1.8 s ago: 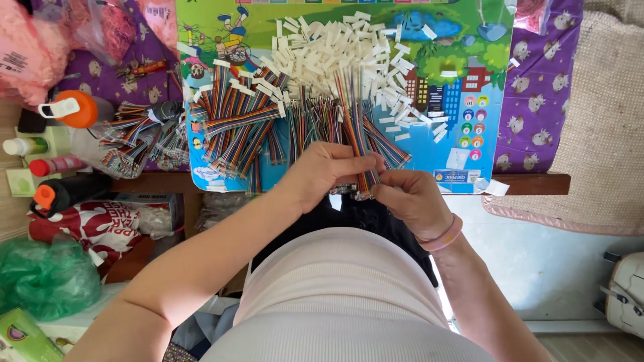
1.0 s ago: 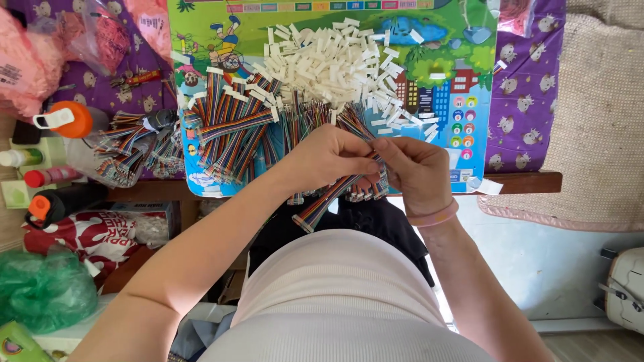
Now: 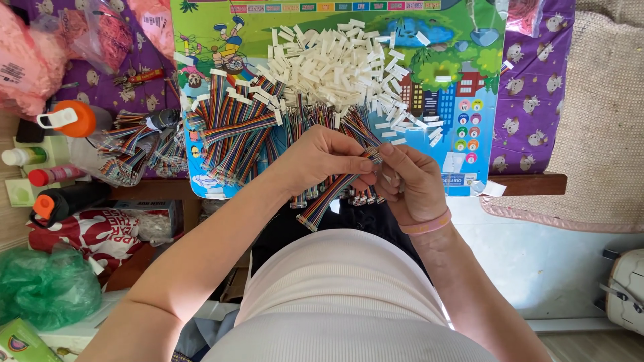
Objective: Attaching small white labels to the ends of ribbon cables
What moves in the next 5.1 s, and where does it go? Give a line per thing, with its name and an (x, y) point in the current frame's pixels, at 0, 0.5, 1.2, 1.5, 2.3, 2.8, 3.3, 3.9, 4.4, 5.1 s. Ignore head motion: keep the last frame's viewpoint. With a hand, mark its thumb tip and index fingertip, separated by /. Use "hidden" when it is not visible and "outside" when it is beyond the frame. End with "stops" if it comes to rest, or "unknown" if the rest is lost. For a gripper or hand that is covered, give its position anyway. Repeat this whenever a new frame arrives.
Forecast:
rainbow ribbon cable: (337, 189) (337, 184) (324, 176) (329, 186) (328, 187) (320, 181) (318, 182) stops
small white connector label: hidden hidden hidden hidden (376, 164) (377, 177) (376, 177) (376, 177) stops
left hand: (372, 169)/(374, 168) (373, 166)/(373, 164) (360, 155)/(363, 157) (367, 176)/(371, 175) (376, 187)/(377, 188) (366, 186)/(366, 187) (365, 186)/(367, 184) (364, 186)/(367, 186) (362, 189)/(363, 189) (364, 183)/(365, 188)
right hand: (385, 145)/(381, 162) (392, 143)/(374, 153) (393, 165)/(383, 132) (387, 163)/(375, 150) (380, 175)/(372, 165) (387, 179)/(376, 166) (387, 179)/(378, 167) (382, 181)/(376, 172) (380, 181)/(374, 173) (370, 182)/(370, 173)

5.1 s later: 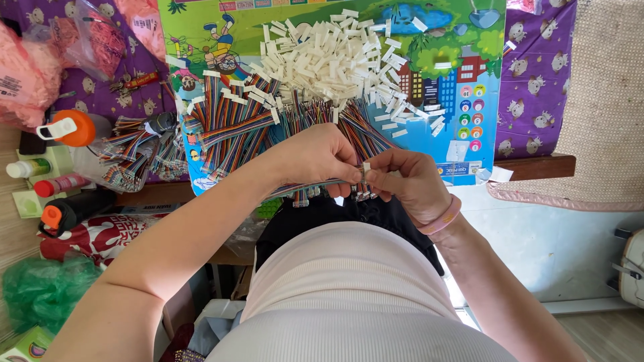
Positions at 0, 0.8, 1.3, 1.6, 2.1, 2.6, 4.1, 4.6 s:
rainbow ribbon cable: (313, 184) (314, 187) (328, 177) (354, 170) (349, 156) (341, 158) (225, 144) (225, 144)
rainbow ribbon cable: hidden hidden hidden hidden hidden hidden (380, 126) (365, 116)
small white connector label: (366, 171) (374, 172) (373, 161) (371, 162) (367, 153) (357, 156) (229, 101) (229, 101)
left hand: (359, 178)/(360, 183) (352, 169)/(354, 181) (354, 167)/(357, 185) (357, 162)/(359, 182) (358, 158)/(352, 172) (338, 161)/(343, 177) (382, 143)/(387, 142) (384, 161)/(387, 165)
right hand: (365, 176)/(365, 167) (375, 179)/(371, 171) (371, 167)/(371, 162) (367, 170)/(368, 165) (366, 161)/(367, 156) (360, 156)/(357, 154) (389, 161)/(389, 170) (374, 172)/(374, 176)

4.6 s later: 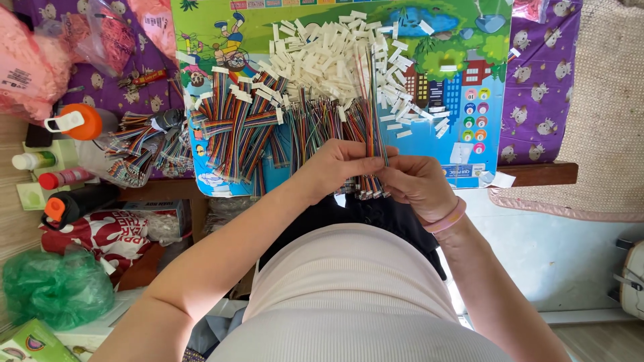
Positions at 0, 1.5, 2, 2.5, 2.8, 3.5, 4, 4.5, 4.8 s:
rainbow ribbon cable: (370, 116) (352, 182) (352, 185) (355, 181) (353, 180) (346, 184) (340, 186) (337, 190) (337, 190)
left hand: (388, 159)/(391, 164) (385, 148)/(386, 159) (381, 157)/(390, 160) (384, 159)/(389, 156) (382, 158)/(386, 154) (378, 162)/(381, 158) (371, 163)/(372, 159) (370, 166)/(369, 164) (372, 166)/(370, 165)
right hand: (378, 171)/(377, 176) (388, 130)/(383, 128) (390, 140)/(385, 138) (397, 125)/(390, 139) (387, 124)/(383, 138) (391, 127)/(386, 143) (381, 128)/(390, 157) (382, 130)/(377, 149) (376, 129)/(373, 149)

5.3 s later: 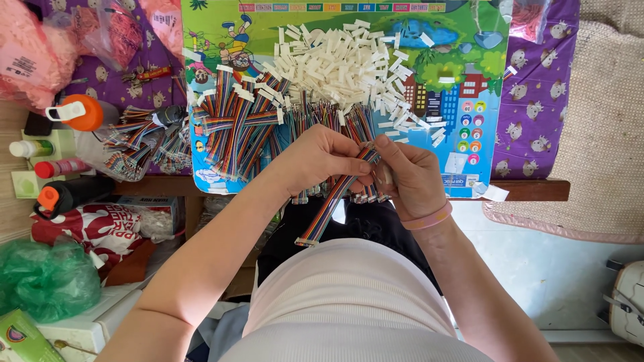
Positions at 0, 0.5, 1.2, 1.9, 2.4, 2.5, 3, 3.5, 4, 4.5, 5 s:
rainbow ribbon cable: (337, 194) (336, 197) (330, 192) (323, 190) (325, 199) (325, 199) (315, 194) stops
small white connector label: hidden hidden hidden (386, 154) (378, 179) (373, 176) (376, 184) (377, 185) (375, 188) stops
left hand: (372, 173)/(372, 171) (370, 172)/(368, 172) (373, 154)/(375, 162) (366, 170)/(366, 174) (372, 189)/(373, 189) (373, 194)/(374, 194) (363, 195)/(361, 197) (362, 194)/(362, 197) (360, 197)/(360, 200) stops
right hand: (381, 137)/(377, 167) (378, 138)/(376, 172) (380, 131)/(369, 149) (383, 163)/(375, 141) (377, 180)/(368, 165) (376, 184)/(370, 159) (381, 189)/(374, 177) (382, 190)/(374, 179) stops

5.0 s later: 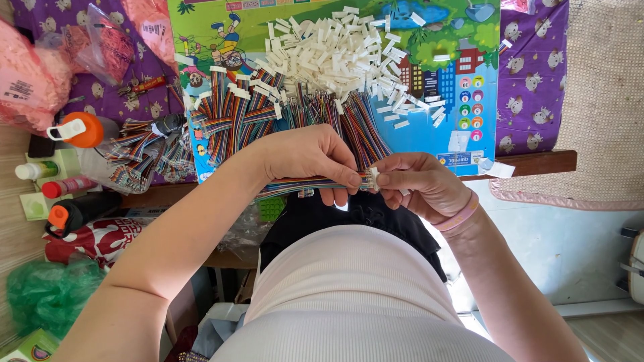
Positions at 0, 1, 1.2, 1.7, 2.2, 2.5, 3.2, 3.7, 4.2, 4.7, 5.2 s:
rainbow ribbon cable: (313, 184) (322, 188) (325, 188) (324, 188) (357, 164) (349, 166) (297, 149) (258, 137) stops
rainbow ribbon cable: hidden hidden hidden hidden hidden hidden hidden (379, 100) (355, 121) (357, 164) (355, 172)
small white connector label: (373, 178) (373, 173) (376, 169) (371, 173) (372, 163) (364, 162) (306, 133) (262, 111) stops
left hand: (359, 186)/(358, 191) (362, 186)/(366, 189) (366, 181)/(368, 185) (356, 185)/(358, 193) (359, 174)/(353, 187) (360, 173)/(346, 187) (301, 121)/(297, 106) (389, 149)/(399, 143) (366, 117)/(374, 122) (384, 136)/(385, 143) (378, 146)/(384, 145)
right hand: (382, 182)/(371, 170) (378, 178)/(372, 173) (376, 175)/(375, 169) (372, 180)/(372, 172) (370, 170)/(369, 164) (364, 171)/(363, 167) (385, 156)/(392, 154) (385, 155)/(380, 159) (374, 172)/(373, 173) (389, 114)/(382, 121) (388, 121)/(380, 130)

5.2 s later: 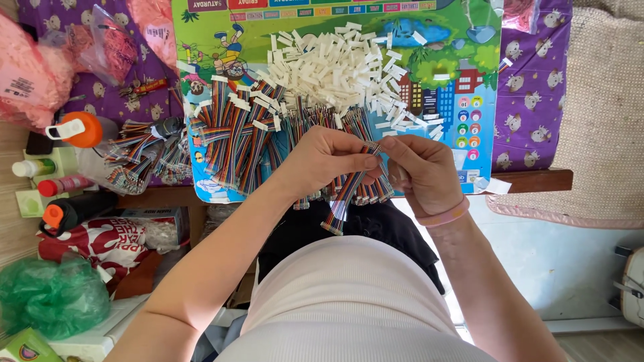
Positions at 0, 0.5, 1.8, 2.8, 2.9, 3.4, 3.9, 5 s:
rainbow ribbon cable: (351, 186) (346, 191) (329, 202) (318, 194) (318, 194) (320, 198) (321, 200) (351, 178)
small white connector label: hidden hidden (375, 166) (377, 184) (374, 184) (378, 179) (373, 187) (364, 174)
left hand: (375, 162)/(381, 161) (376, 165)/(381, 169) (370, 195)/(374, 194) (365, 197)/(367, 195) (363, 197)/(367, 197) (366, 193)/(369, 195) (358, 195)/(362, 205) (357, 185)/(354, 201)
right hand: (385, 137)/(377, 145) (382, 142)/(377, 150) (381, 168)/(368, 164) (384, 186)/(375, 177) (382, 186)/(374, 179) (378, 184)/(376, 180) (369, 192)/(369, 186) (364, 179)/(364, 176)

